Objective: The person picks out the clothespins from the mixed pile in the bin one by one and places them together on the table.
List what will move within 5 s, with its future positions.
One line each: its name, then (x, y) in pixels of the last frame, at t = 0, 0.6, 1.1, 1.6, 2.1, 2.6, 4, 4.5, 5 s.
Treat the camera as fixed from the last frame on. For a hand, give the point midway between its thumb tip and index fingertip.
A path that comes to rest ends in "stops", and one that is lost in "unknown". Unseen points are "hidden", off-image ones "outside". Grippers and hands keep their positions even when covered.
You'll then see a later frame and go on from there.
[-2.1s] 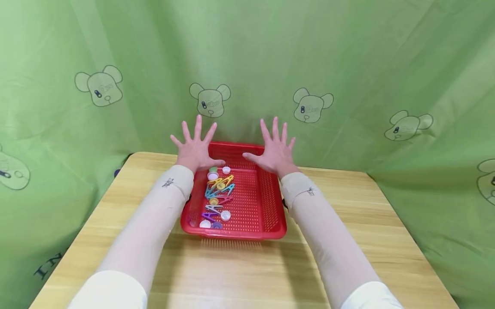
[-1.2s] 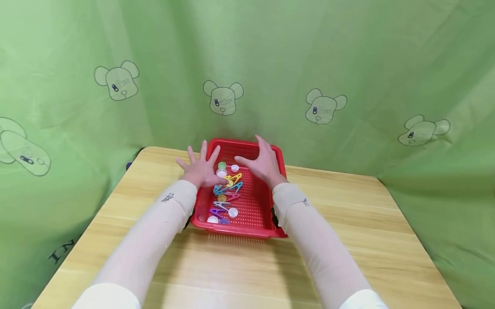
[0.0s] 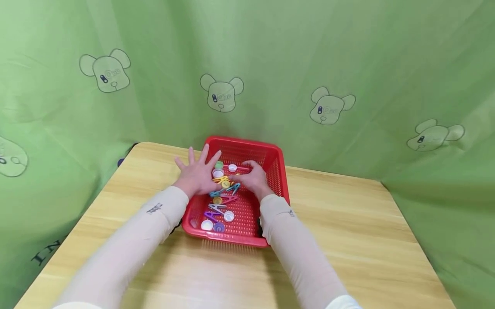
yellow clothespin: (233, 179) (233, 178) (234, 178) (233, 178) (235, 177) (233, 174) (249, 152) (260, 152) (273, 153)
right hand: (250, 170) (248, 177) (247, 179) (247, 179) (248, 179) (247, 176) (264, 156) (274, 155) (287, 157)

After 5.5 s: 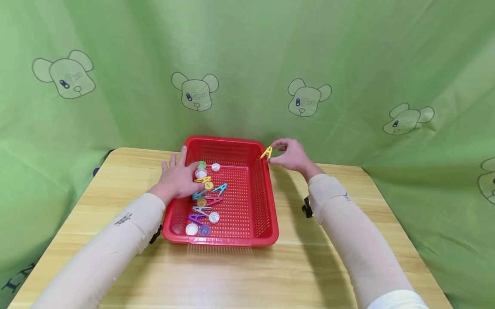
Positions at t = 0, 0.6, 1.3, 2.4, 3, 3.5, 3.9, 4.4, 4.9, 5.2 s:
yellow clothespin: (267, 153) (276, 156) (281, 167) (284, 176) stops
right hand: (281, 155) (290, 160) (294, 170) (296, 177) (297, 178) (299, 176) (300, 171) (300, 164) (285, 155) (272, 151)

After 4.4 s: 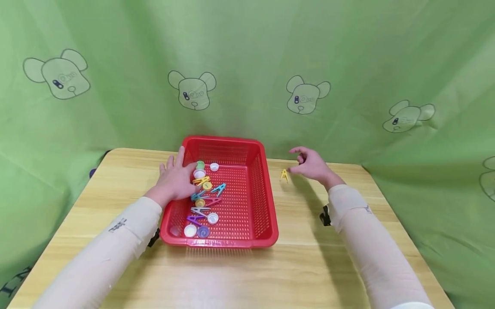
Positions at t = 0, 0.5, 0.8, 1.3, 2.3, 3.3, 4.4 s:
right hand: (299, 162) (284, 153) (271, 150) (249, 154) (235, 162) (235, 181) (237, 180)

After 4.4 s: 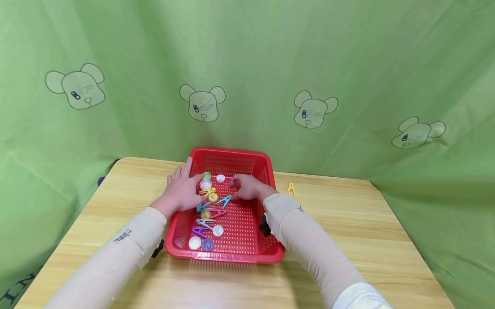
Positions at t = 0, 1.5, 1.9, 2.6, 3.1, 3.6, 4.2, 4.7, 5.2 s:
light blue clothespin: (225, 201) (222, 200) (221, 200) (221, 199) (221, 199) (221, 199) (221, 195) (219, 190) (222, 180)
right hand: (243, 191) (240, 197) (239, 199) (234, 198) (233, 197) (234, 198) (234, 194) (231, 190) (235, 182)

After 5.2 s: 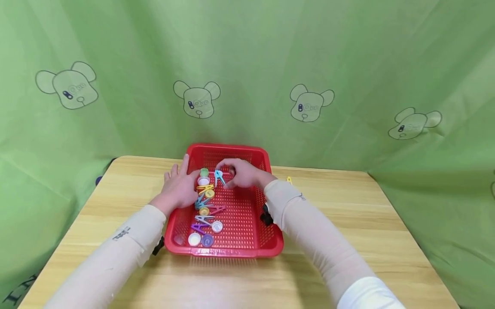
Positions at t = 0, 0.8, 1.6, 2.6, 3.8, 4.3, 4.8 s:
light blue clothespin: (219, 177) (239, 163) (258, 160) (284, 165) (300, 176) (298, 178) (299, 180)
right hand: (233, 178) (253, 165) (272, 161) (298, 167) (313, 177) (312, 178) (312, 181)

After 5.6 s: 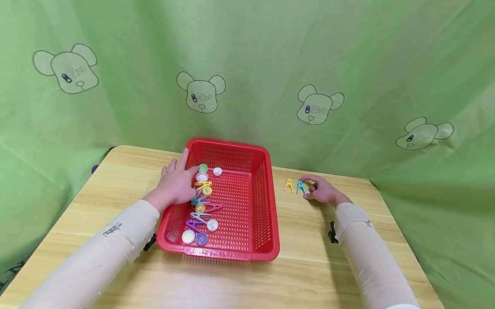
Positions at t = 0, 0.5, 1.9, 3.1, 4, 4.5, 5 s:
right hand: (312, 188) (316, 184) (279, 152) (233, 158) (229, 183) stops

